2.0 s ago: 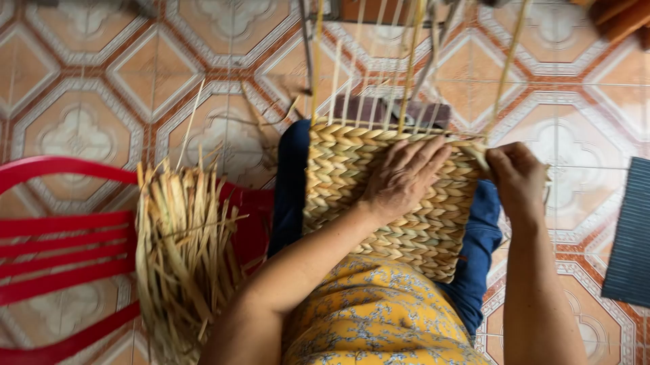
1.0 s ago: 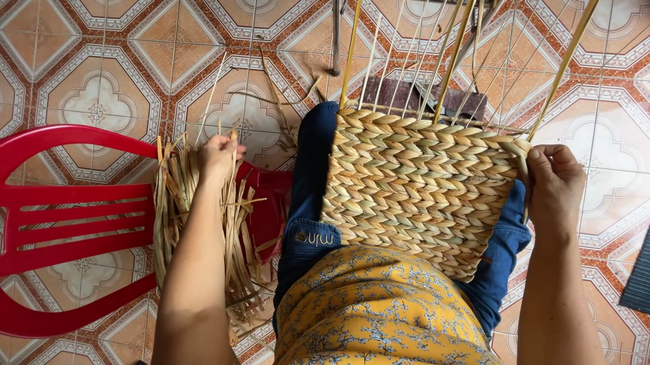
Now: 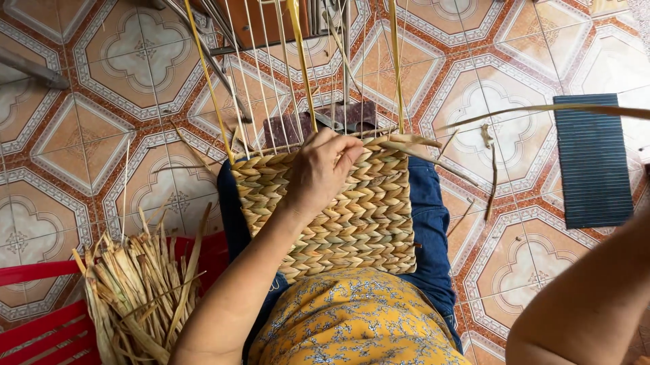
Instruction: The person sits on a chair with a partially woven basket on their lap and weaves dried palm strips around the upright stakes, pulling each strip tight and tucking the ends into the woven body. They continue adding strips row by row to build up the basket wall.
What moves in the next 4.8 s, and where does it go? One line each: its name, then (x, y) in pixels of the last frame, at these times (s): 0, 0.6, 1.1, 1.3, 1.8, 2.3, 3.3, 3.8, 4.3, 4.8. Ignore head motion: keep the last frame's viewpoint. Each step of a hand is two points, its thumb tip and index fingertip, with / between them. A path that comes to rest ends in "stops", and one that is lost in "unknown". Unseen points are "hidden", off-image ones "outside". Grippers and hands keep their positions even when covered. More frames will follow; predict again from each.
long dried palm strip: (559, 108) (298, 126) (344, 68) (396, 138) (418, 128) (296, 209) (404, 124) (419, 120) (401, 133) (397, 125)
left hand: (364, 154)/(358, 149) (380, 136)/(376, 137) (380, 137)/(376, 133) (378, 126)/(373, 123) (391, 144)/(388, 139) (386, 152)/(385, 148) (379, 140)/(376, 124) (417, 133)/(408, 112) (389, 120)/(389, 118) (400, 136)/(400, 129)
right hand: (591, 113)/(581, 115) (403, 131)/(405, 129) (386, 133)/(388, 129) (403, 135)/(408, 124) (439, 121)/(438, 116) (411, 122)/(405, 116) (422, 111)/(421, 116) (441, 114)/(444, 109) (411, 138)/(409, 129) (396, 128)/(395, 120)

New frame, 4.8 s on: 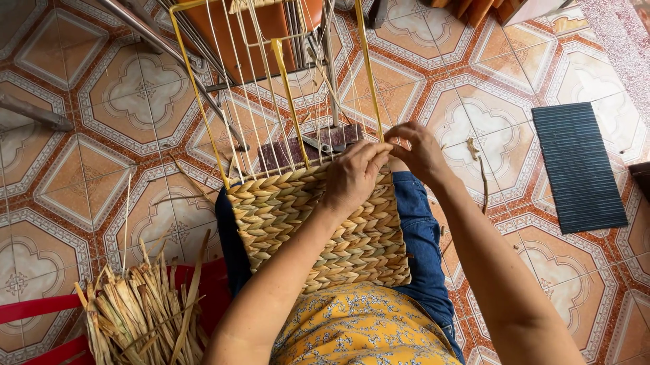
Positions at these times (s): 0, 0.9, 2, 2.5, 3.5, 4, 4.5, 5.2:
long dried palm strip: (386, 147) (382, 153) (383, 154) (390, 145) (387, 148) (375, 161) (316, 201) (291, 208)
left hand: (389, 157)/(388, 151) (368, 168)/(370, 163) (375, 153)/(373, 154) (384, 150)/(372, 154) (368, 154)/(365, 150) (371, 176)/(364, 174) (238, 258)/(233, 241) (372, 136)/(366, 131)
right hand: (385, 150)/(384, 143) (391, 156)/(382, 155) (392, 153)/(392, 157) (392, 153)/(386, 152) (392, 151)/(391, 152) (392, 152)/(394, 152) (398, 146)/(395, 137) (391, 145)/(387, 141)

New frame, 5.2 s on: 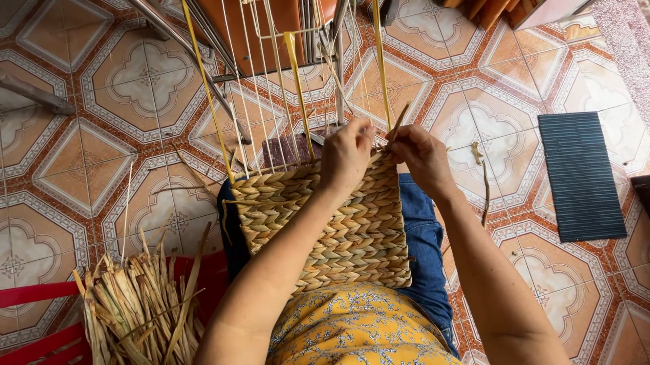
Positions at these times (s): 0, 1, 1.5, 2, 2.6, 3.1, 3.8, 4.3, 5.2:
partially woven basket on a wire frame: (323, 223) (322, 223) (324, 220) (323, 224) (331, 219) (339, 217) (338, 219) (337, 219) (325, 225)
long dried palm strip: (289, 203) (293, 202) (285, 202) (266, 200) (334, 180) (327, 190) (318, 194) (318, 191) (306, 198)
long dried palm strip: hidden hidden hidden hidden hidden hidden (157, 262) outside (252, 231)
left hand: (376, 134)/(370, 129) (392, 159)/(388, 156) (341, 163)/(337, 166) (321, 167)/(317, 168) (326, 164)/(323, 165) (295, 173)/(296, 173) (162, 242)/(166, 243) (140, 240)/(138, 239) (178, 80)/(181, 95)
right hand: (394, 144)/(391, 140) (383, 144)/(384, 140) (384, 142)/(390, 143) (441, 158)/(433, 160) (438, 145)/(443, 128) (389, 138)/(388, 138) (391, 136)/(388, 134) (390, 134)/(387, 132) (391, 136)/(392, 135)

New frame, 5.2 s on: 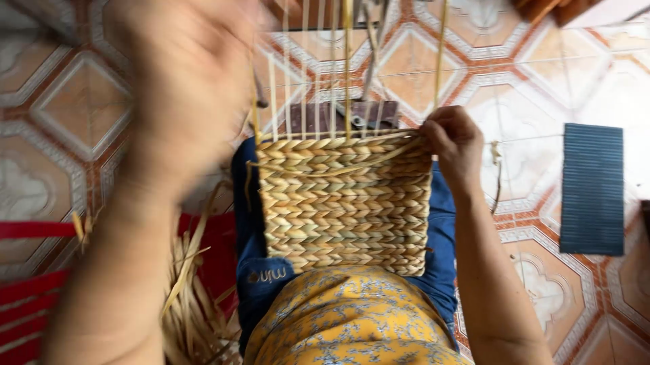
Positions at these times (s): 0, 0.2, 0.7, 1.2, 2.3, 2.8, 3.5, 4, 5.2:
long dried palm strip: (330, 172) (323, 172) (321, 174) (319, 168) (316, 166) (305, 164) hidden hidden (346, 158)
long dried palm strip: (273, 197) (305, 162) (553, 192) (311, 155) (368, 117) (302, 152) (294, 129) (332, 105) (332, 141)
left hand: (256, 11)/(255, 28) (421, 134)/(418, 130) (417, 131)/(411, 134) (386, 138)/(387, 134) (391, 99)/(401, 111) (365, 134)/(361, 132) (394, 129)/(389, 122) (399, 95)/(390, 94) (309, 126)/(289, 113)
right hand: (429, 120)/(431, 119) (430, 130)/(431, 131) (426, 145)/(432, 142) (417, 116)/(420, 112) (405, 121)/(407, 117) (409, 122)/(412, 119) (390, 128)/(395, 124) (401, 123)/(402, 121) (397, 123)/(399, 118)

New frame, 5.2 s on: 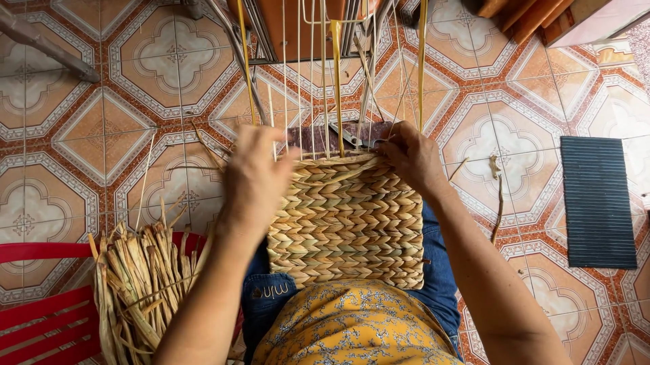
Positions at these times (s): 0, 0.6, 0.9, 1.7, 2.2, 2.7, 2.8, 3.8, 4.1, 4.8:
long dried palm strip: (340, 177) (312, 163) (297, 156) (349, 163) (293, 158) (349, 155) (350, 149) (337, 161) (343, 158) (286, 170)
long dried palm strip: (325, 162) (357, 148) (325, 100) (281, 156) (287, 157) (279, 160) (273, 159) (281, 145) (282, 102) (281, 166)
left hand: (301, 149)/(282, 137) (358, 141)/(348, 139) (362, 147)/(364, 148) (342, 156)/(336, 148) (354, 156)/(354, 145) (344, 149)/(341, 148) (349, 143)/(340, 136) (292, 166)/(319, 158) (338, 149)/(326, 126) (324, 170)/(327, 160)
right hand: (387, 143)/(389, 138) (372, 149)/(372, 147) (377, 144)/(380, 139) (372, 144)/(372, 145) (386, 133)/(385, 130) (360, 154)/(360, 149) (358, 152)/(362, 148) (364, 148)/(365, 150) (363, 148)/(358, 146) (382, 121)/(377, 121)

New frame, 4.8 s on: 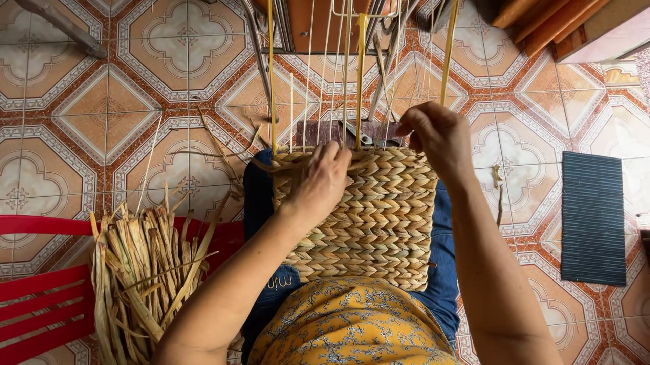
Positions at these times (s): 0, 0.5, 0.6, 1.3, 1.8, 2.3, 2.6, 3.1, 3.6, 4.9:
long dried palm strip: (300, 164) (355, 153) (348, 156) (292, 178) (277, 191) (282, 200) (283, 200) (284, 200) (285, 199) (278, 193)
long dried palm strip: (295, 159) (341, 110) (324, 83) (340, 96) (351, 110) (355, 97) (360, 93) (369, 124) (355, 151) (355, 170)
left hand: (337, 167)/(342, 157) (350, 159)/(326, 157) (350, 166)/(341, 151) (357, 146)/(350, 141) (361, 156)/(356, 154) (366, 154)/(354, 158) (369, 156)/(356, 156) (365, 154)/(354, 156) (360, 153)/(355, 148) (339, 161)/(342, 155)
right hand: (402, 122)/(396, 122) (362, 145)/(367, 141) (365, 146)/(371, 137) (373, 161)/(369, 155) (359, 117)/(364, 126) (360, 149)/(358, 151) (362, 151)/(361, 152) (363, 148)/(362, 148) (367, 142)/(357, 142) (367, 130)/(363, 131)

